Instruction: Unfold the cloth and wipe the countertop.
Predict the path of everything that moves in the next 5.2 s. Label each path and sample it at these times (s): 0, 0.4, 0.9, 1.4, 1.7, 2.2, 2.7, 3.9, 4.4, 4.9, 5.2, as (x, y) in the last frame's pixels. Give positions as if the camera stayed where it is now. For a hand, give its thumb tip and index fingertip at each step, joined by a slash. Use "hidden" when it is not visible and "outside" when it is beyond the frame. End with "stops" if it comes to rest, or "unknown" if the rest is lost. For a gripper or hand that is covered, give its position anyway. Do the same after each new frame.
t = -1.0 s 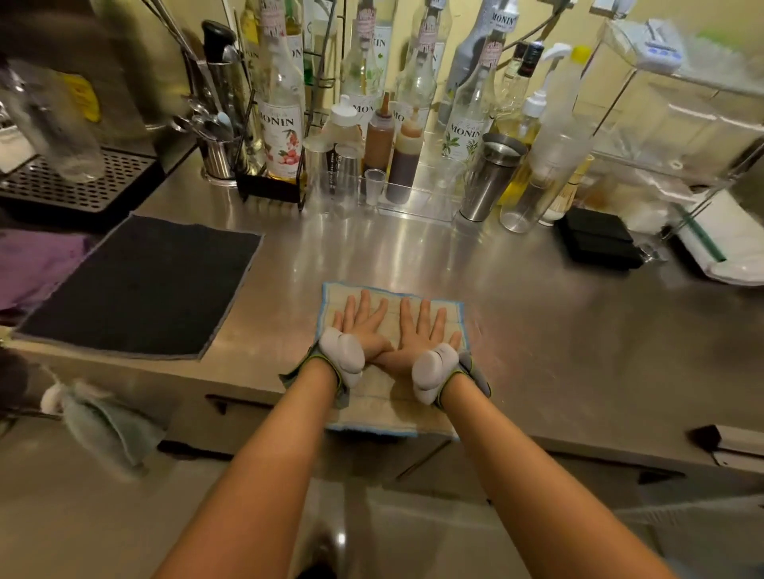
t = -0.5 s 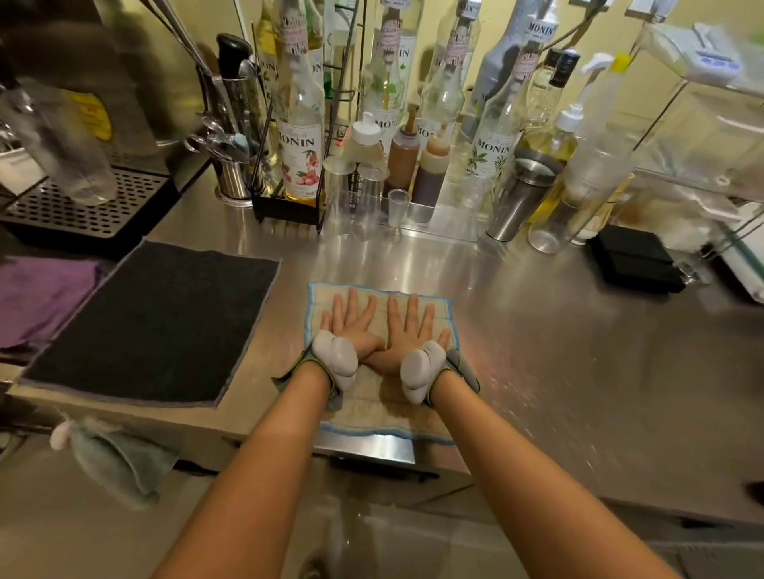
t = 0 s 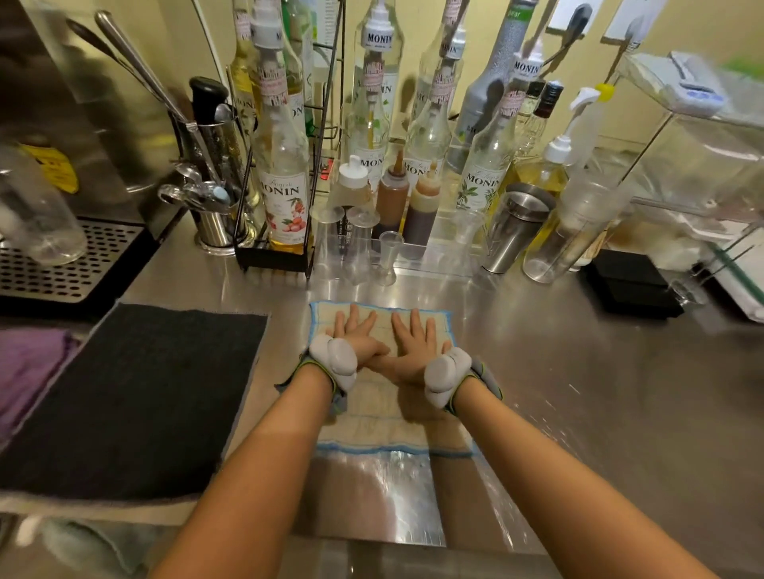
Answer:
beige cloth with blue trim: (387, 380) (384, 376) (384, 371) (392, 303) (412, 231) (419, 189) (400, 171) (526, 112) (442, 154) (425, 129) (439, 117)
left hand: (384, 346)/(371, 309) (330, 315)/(328, 294) (340, 299)/(334, 302) (366, 222)/(361, 231) (393, 135)/(390, 132) (454, 50)/(447, 67) (425, 35)/outside (450, 117)/(419, 157) (415, 60)/(405, 83) (436, 69)/(430, 72) (449, 53)/(468, 50)
right hand: (366, 358)/(393, 311) (434, 318)/(438, 310) (449, 319)/(448, 309) (460, 252)/(483, 254) (466, 163)/(491, 170) (458, 47)/(482, 43) outside outside (514, 36)/(529, 43) (447, 43)/(469, 46) (448, 20)/(443, 34)

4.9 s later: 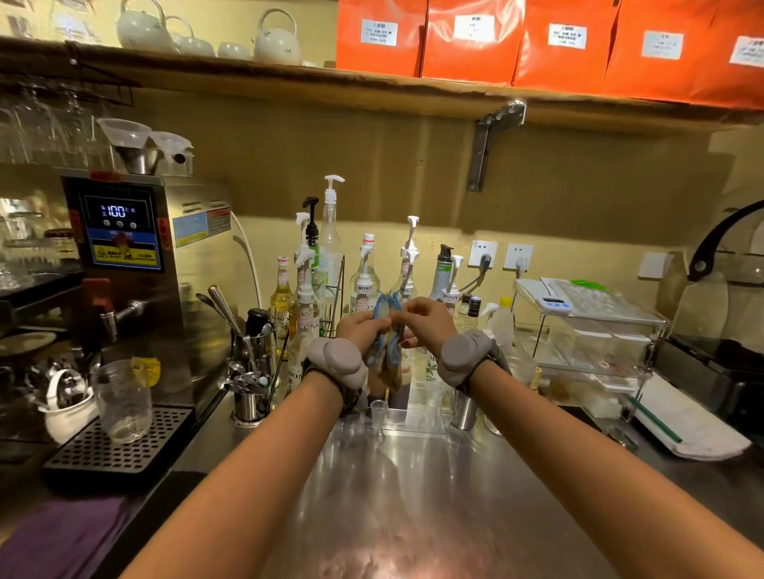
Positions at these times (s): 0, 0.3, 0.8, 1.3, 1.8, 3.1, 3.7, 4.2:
beige cloth with blue trim: (387, 346) (393, 340) (401, 311) (395, 307) (388, 313) (308, 395) (290, 436) (290, 446)
left hand: (388, 324)/(388, 321) (393, 317)/(402, 314) (386, 312)/(381, 293) (389, 307)/(386, 300) (384, 299)/(373, 298) (298, 385)/(293, 385) (266, 449)/(272, 438) (266, 438)/(271, 436)
right hand: (392, 314)/(399, 317) (392, 305)/(391, 310) (412, 294)/(415, 317) (403, 285)/(391, 288) (396, 288)/(395, 285) (320, 390)/(328, 388) (309, 436)/(319, 421) (310, 435)/(316, 432)

